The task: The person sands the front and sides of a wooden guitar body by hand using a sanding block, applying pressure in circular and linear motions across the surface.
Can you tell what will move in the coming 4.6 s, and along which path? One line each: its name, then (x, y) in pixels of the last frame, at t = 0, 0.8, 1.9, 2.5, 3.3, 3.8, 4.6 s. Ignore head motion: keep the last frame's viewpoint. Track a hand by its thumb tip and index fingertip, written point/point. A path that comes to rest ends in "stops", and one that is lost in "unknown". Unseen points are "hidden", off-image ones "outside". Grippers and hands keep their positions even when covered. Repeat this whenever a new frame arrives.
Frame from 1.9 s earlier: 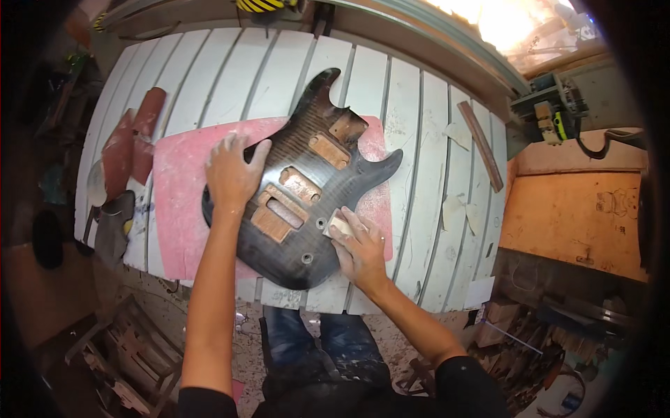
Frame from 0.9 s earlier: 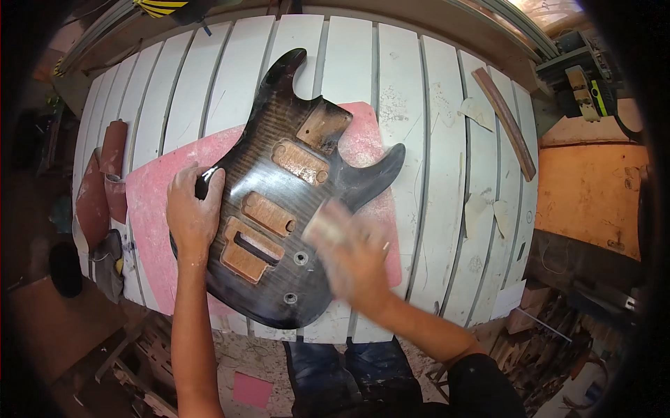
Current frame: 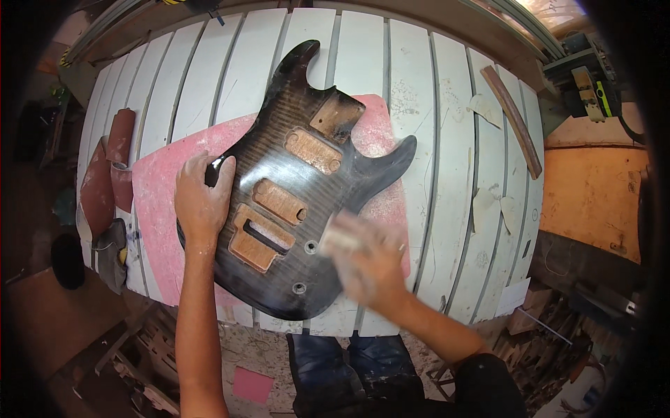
pale sanding block: (342, 235) (365, 200) (416, 235) (436, 199) stops
small grey sandpaper sheet: (341, 233) (364, 199) (402, 222) (374, 242) (355, 222) (345, 242) (347, 226)
right hand: (342, 250)/(328, 241) (361, 228)/(352, 213) (423, 222)/(422, 219) (374, 252)/(379, 243) (366, 241)/(348, 221) (361, 247)/(342, 236) (355, 244)/(340, 228)

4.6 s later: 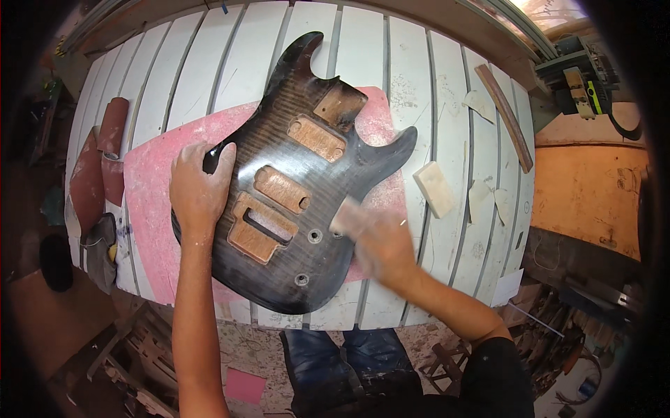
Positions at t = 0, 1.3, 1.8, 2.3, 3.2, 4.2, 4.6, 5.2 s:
small grey sandpaper sheet: (349, 216) (366, 172) (357, 152) (355, 163) (359, 162) (358, 213) (456, 269) (451, 268)
left hand: (228, 149)/(208, 148) (228, 149)/(209, 150) (229, 151)/(211, 152) (231, 150)/(211, 152) (233, 151)/(214, 153) (236, 145)/(215, 142) (330, 239)/(300, 204) (367, 208)/(344, 160)
right hand: (356, 235)/(342, 218) (375, 195)/(360, 163) (373, 187)/(356, 153) (373, 182)/(353, 148) (373, 185)/(352, 151) (377, 227)/(357, 206) (452, 288)/(448, 257) (450, 286)/(446, 259)

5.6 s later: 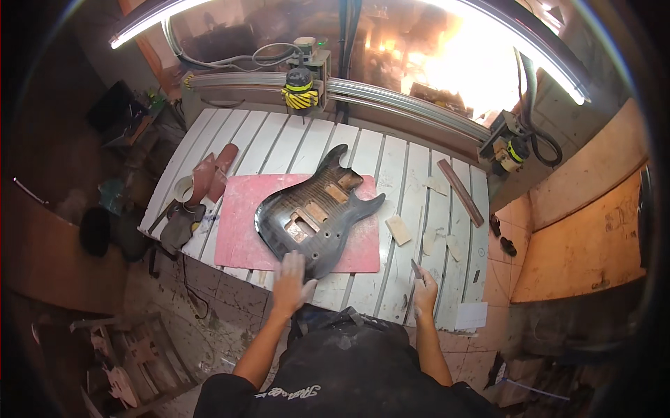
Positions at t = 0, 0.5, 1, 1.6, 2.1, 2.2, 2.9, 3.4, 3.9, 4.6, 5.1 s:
pale sanding block: (398, 230) (398, 230) (401, 228) (345, 285) (322, 306) (316, 306) (267, 293) (331, 325) (330, 311) (356, 285) (351, 274)
small grey sandpaper sheet: (417, 270) (345, 272) (333, 260) (336, 254) (316, 289) (310, 289) (271, 294) (332, 321) (334, 305) (357, 283) (351, 273)
left hand: (316, 280)/(300, 255) (343, 279)/(338, 265) (324, 263)/(323, 257) (328, 260)/(330, 256) (312, 299)/(308, 282) (306, 300)/(301, 283) (271, 307)/(282, 274) (327, 291)/(324, 256) (295, 262)/(305, 227) (326, 273)/(314, 245) (319, 210)/(303, 185)
right hand: (416, 282)/(415, 266) (357, 272)/(351, 270) (397, 237)/(403, 221) (350, 275)/(339, 257) (316, 290)/(309, 277) (312, 287)/(305, 281) (276, 297)/(275, 298) (337, 313)/(336, 312) (342, 298)/(340, 296) (357, 280)/(359, 280) (344, 280)/(348, 270)

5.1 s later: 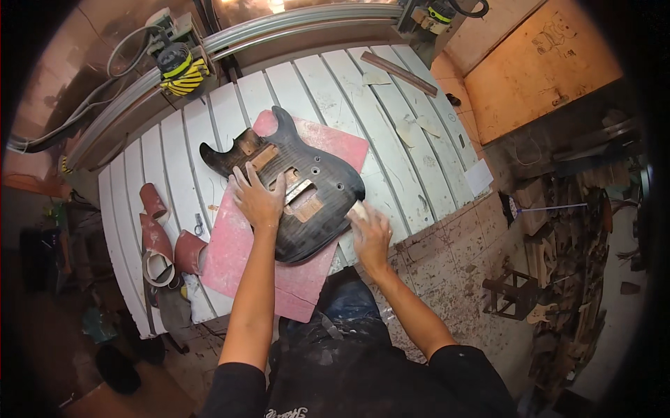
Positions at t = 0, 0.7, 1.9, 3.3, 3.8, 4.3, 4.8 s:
pale sanding block: (358, 213) (363, 214) (374, 189) (353, 217) (364, 184) (361, 183) (356, 211)
small grey sandpaper sheet: (356, 212) (361, 213) (372, 189) (351, 216) (362, 183) (359, 182) (354, 210)
right hand: (354, 223)/(351, 211) (361, 222)/(356, 211) (368, 206)/(362, 194) (353, 226)/(347, 217) (358, 201)/(355, 195) (357, 198)/(355, 194) (354, 216)/(352, 213)

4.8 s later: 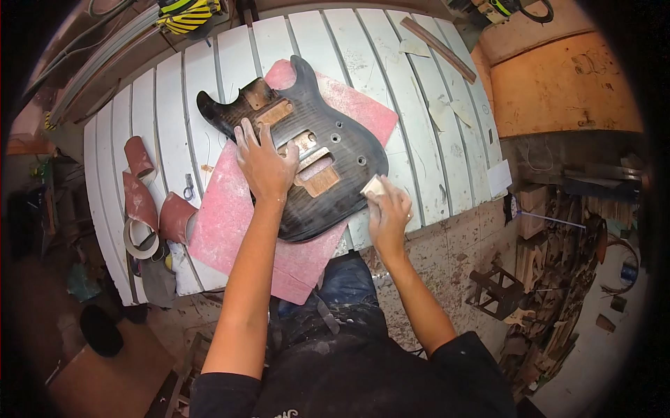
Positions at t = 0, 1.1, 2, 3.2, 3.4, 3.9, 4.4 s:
pale sanding block: (375, 190) (374, 162) (367, 193) (353, 165) (367, 183) (350, 170) (363, 194)
small grey sandpaper sheet: (373, 189) (372, 161) (366, 192) (350, 165) (364, 183) (348, 170) (360, 194)
right hand: (372, 196)/(370, 192) (374, 180)/(368, 176) (371, 205)/(366, 199) (365, 185)/(356, 184) (370, 192)/(362, 192) (362, 185)/(353, 185) (367, 202)/(361, 201)

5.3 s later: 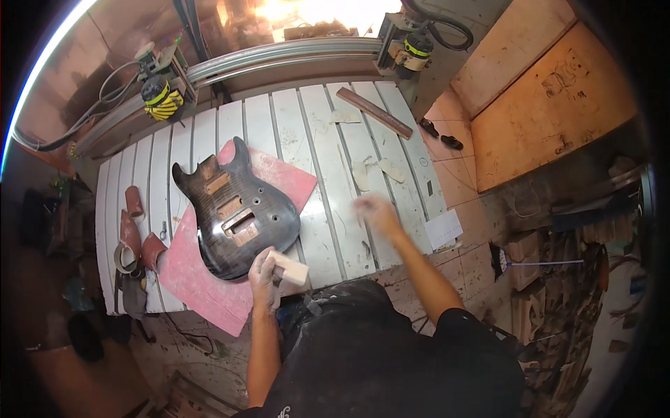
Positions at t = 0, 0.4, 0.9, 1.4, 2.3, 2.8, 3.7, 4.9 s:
pale sanding block: (288, 269) (259, 276) (255, 291) (272, 251) (260, 260) (263, 229) (323, 211) (263, 250)
small grey sandpaper sheet: (361, 206) (441, 190) (446, 185) (290, 212) (259, 260) (261, 229) (319, 211) (261, 251)
left hand: (272, 258)/(271, 248) (236, 270)/(241, 262) (235, 273)/(247, 266) (283, 244)/(283, 241) (219, 285)/(221, 282) (215, 378)/(218, 374) (178, 246)/(180, 252) (227, 218)/(203, 213)
right hand: (361, 208)/(360, 205) (431, 188)/(444, 183) (438, 182)/(443, 181) (287, 223)/(285, 209) (261, 273)/(261, 258) (267, 239)/(266, 226) (318, 220)/(322, 210) (279, 260)/(269, 258)

